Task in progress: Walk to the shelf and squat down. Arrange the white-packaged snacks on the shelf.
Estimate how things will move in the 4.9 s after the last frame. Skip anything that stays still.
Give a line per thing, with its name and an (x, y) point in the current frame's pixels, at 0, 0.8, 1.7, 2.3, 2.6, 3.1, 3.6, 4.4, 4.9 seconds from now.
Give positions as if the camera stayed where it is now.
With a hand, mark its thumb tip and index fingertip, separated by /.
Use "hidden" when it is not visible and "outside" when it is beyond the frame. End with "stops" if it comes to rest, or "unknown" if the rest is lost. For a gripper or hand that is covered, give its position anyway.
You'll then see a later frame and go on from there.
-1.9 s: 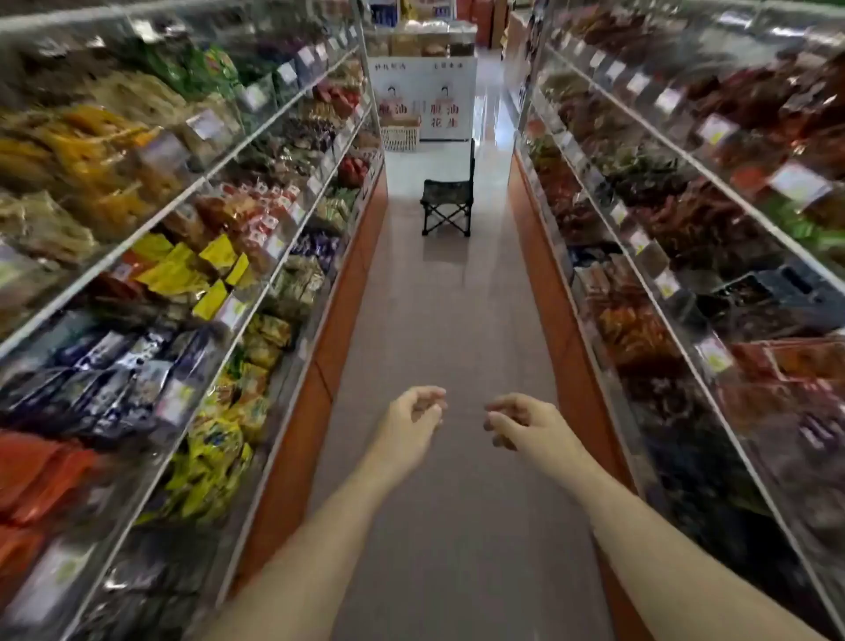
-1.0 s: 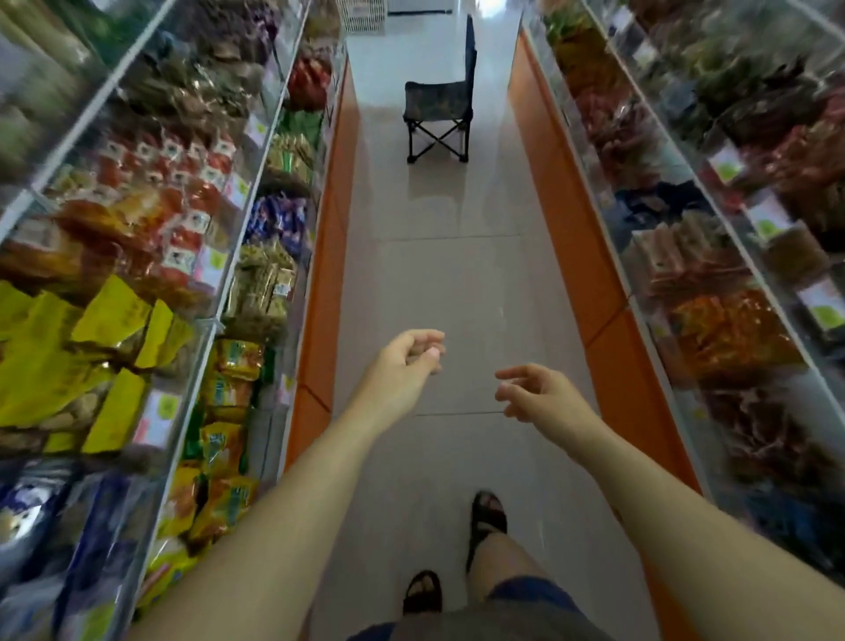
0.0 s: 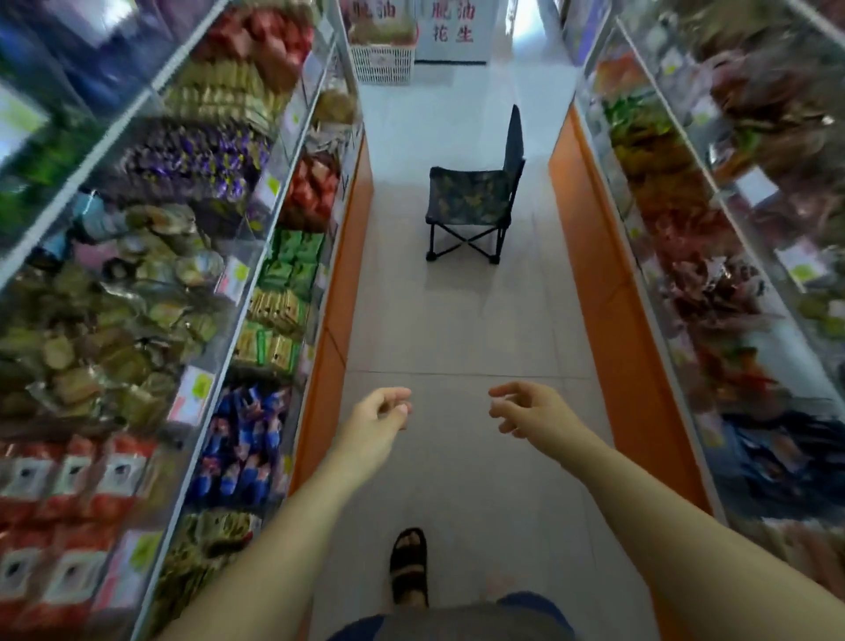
bunch of white and pink snack packets: hidden hidden hidden hidden hidden (326, 66) (315, 123) stops
left hand: (402, 403)/(412, 391) (422, 161)/(427, 155) (392, 42)/(395, 40) (336, 54)/(338, 48) (337, 34)/(339, 26) (335, 57)/(331, 69) (335, 116)/(320, 123) (338, 128)/(323, 113) (321, 127)/(308, 116)
right hand: (494, 400)/(488, 394) (477, 130)/(475, 133) (433, 42)/(433, 51) (357, 33)/(354, 38) (357, 22)/(356, 29) (349, 37)/(347, 44) (344, 115)/(324, 115) (348, 127)/(330, 123) (341, 128)/(323, 124)

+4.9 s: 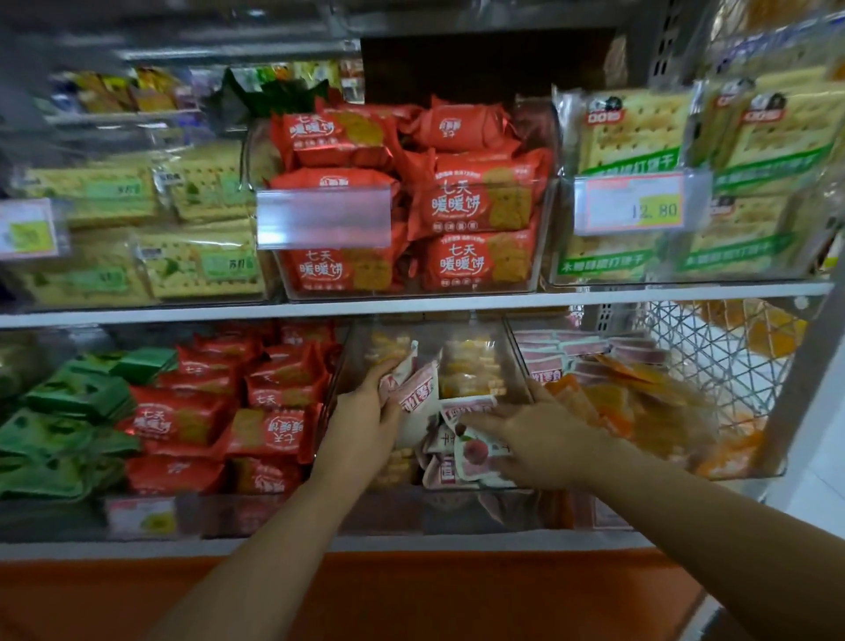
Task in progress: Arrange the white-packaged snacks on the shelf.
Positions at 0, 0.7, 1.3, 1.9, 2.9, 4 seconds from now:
bunch of white and pink snack packets: (412, 390) (469, 378) (624, 399) (640, 409) stops
white and pink snack packet: (478, 453) (580, 385) (675, 382) (668, 381) (668, 381) hidden
white and pink snack packet: hidden (350, 401) (350, 401) (395, 396) (403, 391) (546, 362)
white and pink snack packet: hidden (464, 430) (464, 430) (464, 430) (473, 414) (636, 379)
left hand: (397, 392)/(401, 350) (422, 372)/(426, 346) (590, 366)/(584, 327) (439, 398)/(444, 375) (424, 415)/(416, 366) (583, 362)/(575, 335)
right hand: (481, 456)/(455, 403) (588, 421)/(570, 377) (644, 408)/(638, 381) (538, 423)/(521, 381) (505, 395)/(497, 403) (651, 379)/(638, 344)

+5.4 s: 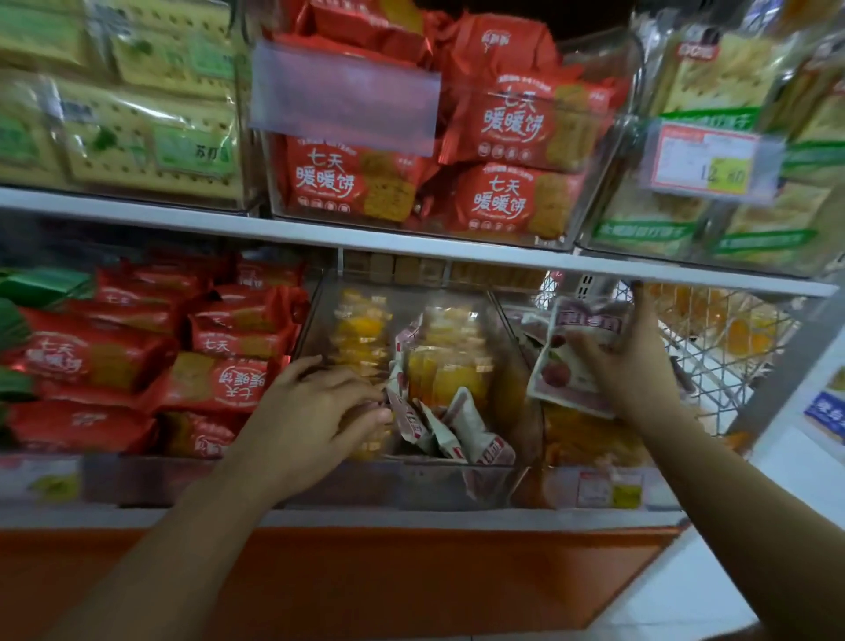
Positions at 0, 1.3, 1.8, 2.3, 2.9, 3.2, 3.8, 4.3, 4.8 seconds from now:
white and pink snack packet: (478, 431) (444, 419) (438, 402) (512, 328) (585, 345) (575, 334) (578, 332) (578, 332) hidden
white and pink snack packet: (405, 346) (405, 346) (405, 346) (405, 346) (405, 346) (405, 346) (405, 346) (393, 325) (510, 327)
left hand: (389, 406)/(387, 404) (369, 403)/(378, 395) (372, 407)/(380, 400) (453, 398)/(461, 378) (455, 408)/(477, 368) (444, 404)/(480, 365) (364, 379)/(375, 350) (349, 376)/(367, 353) (375, 378)/(390, 368)
right hand: (572, 326)/(612, 282) (440, 437)/(469, 435) (450, 403)/(448, 394) (528, 336)/(532, 342) (594, 339)/(599, 318) (578, 362)/(578, 320) (438, 360)/(417, 332) (410, 305)/(397, 313) (570, 326)/(563, 320)

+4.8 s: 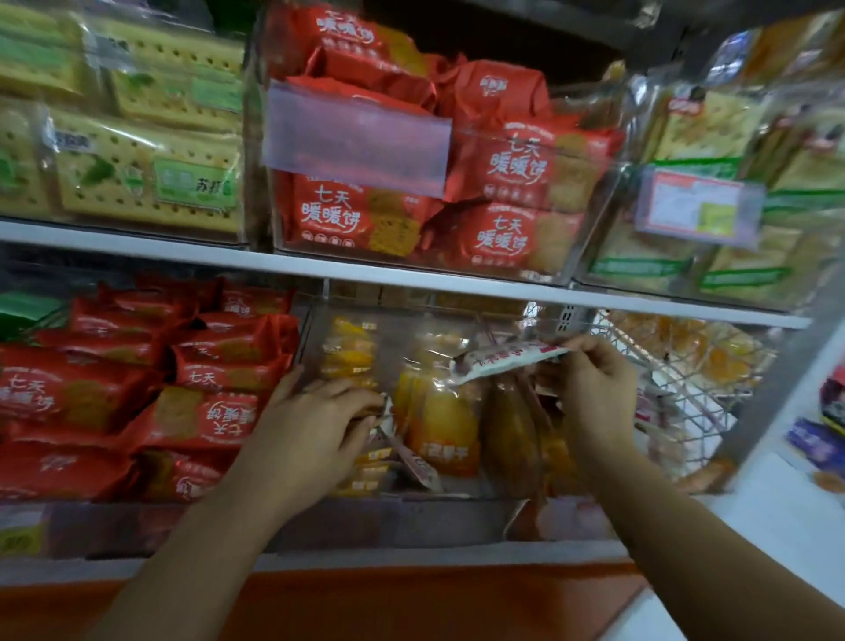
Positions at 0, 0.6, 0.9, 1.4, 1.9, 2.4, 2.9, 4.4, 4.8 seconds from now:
white and pink snack packet: (508, 358) (595, 359) (584, 347) (588, 351) (588, 351) hidden hidden hidden hidden
white and pink snack packet: (415, 464) (415, 464) (415, 464) (416, 466) (458, 406) (600, 355) (591, 366) (598, 341) (598, 341)
white and pink snack packet: hidden (384, 425) (384, 425) (384, 425) (384, 425) (384, 425) (480, 378) (576, 404) (565, 384)
left hand: (374, 412)/(388, 400) (389, 416)/(403, 398) (387, 411)/(402, 392) (386, 454)/(380, 422) (372, 415)/(376, 428) (385, 424)/(362, 418) (500, 342)/(474, 354) (611, 409)/(586, 348) (594, 389)/(564, 335)
right hand: (566, 357)/(561, 352) (589, 391)/(602, 357) (573, 380)/(597, 335) (406, 479)/(414, 457) (500, 387)/(495, 398) (655, 368)/(661, 363) (634, 382)/(638, 362) (661, 391)/(632, 361) (632, 378)/(615, 348)

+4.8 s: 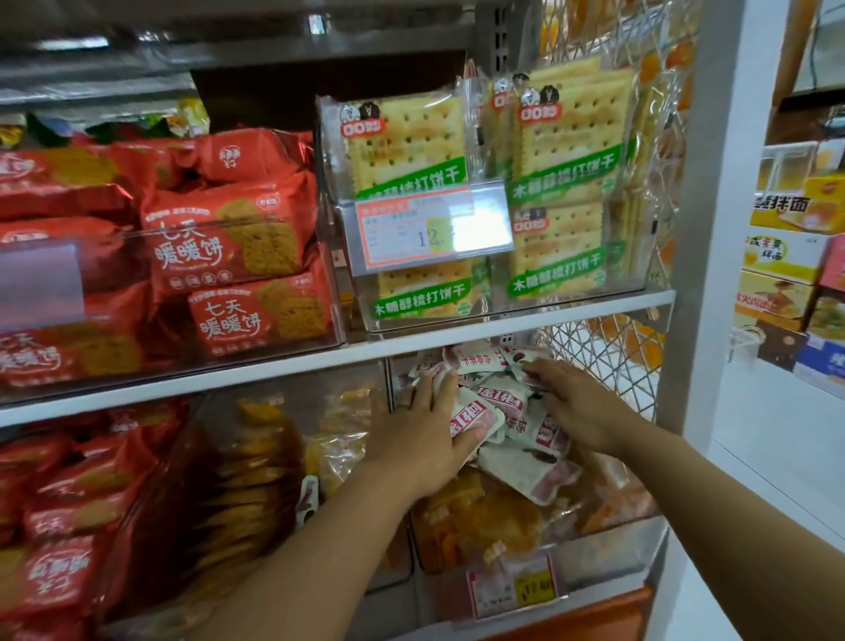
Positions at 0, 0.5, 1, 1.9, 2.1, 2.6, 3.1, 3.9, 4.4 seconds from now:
white and pink snack packet: (469, 418) (439, 417) (439, 417) (439, 417) (439, 417) (439, 417) (439, 417) (439, 417) hidden
white and pink snack packet: (308, 500) (296, 524) (285, 549) (304, 524) (301, 532) (272, 590) (283, 595) (288, 558) (404, 417)
left hand: (484, 422)/(452, 365) (355, 487)/(361, 438) (158, 623)/(238, 543) (212, 595)/(230, 556) (226, 549)/(244, 499) (238, 525)/(230, 456) (216, 525)/(248, 475) (224, 529)/(249, 489) (354, 480)/(363, 419)
right hand: (541, 392)/(522, 361) (449, 453)/(425, 435) (289, 522)/(302, 526) (345, 506)/(309, 523) (339, 513)/(313, 527) (276, 602)/(291, 575) (299, 585)/(299, 583) (307, 547)/(325, 516) (422, 410)/(430, 408)

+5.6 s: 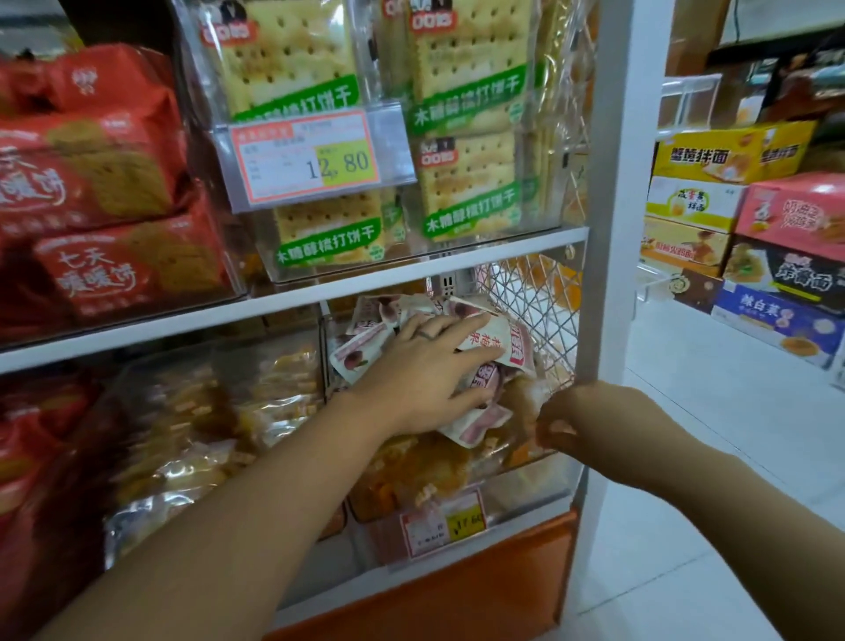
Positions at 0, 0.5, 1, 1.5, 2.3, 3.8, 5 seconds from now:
white and pink snack packet: (491, 338) (506, 374) (506, 374) (506, 374) hidden hidden hidden
clear packet of orange dried mango: (422, 469) (422, 469) (441, 467) (427, 456) (320, 469) (199, 516) (199, 516)
clear packet of orange dried mango: (528, 416) (522, 445) (505, 448) (481, 454) (422, 468) hidden hidden
left hand: (495, 385)/(506, 341) (480, 513)/(464, 444) (437, 466)/(451, 425) (393, 446)/(423, 405) (294, 472)/(312, 415) (430, 474)/(447, 438) (452, 453)/(431, 452)
right hand: (534, 424)/(520, 417) (524, 442)/(508, 428) (502, 452)/(476, 430) (498, 475)/(491, 459) (446, 448)/(455, 442) (497, 461)/(466, 421) (478, 430)/(457, 406)

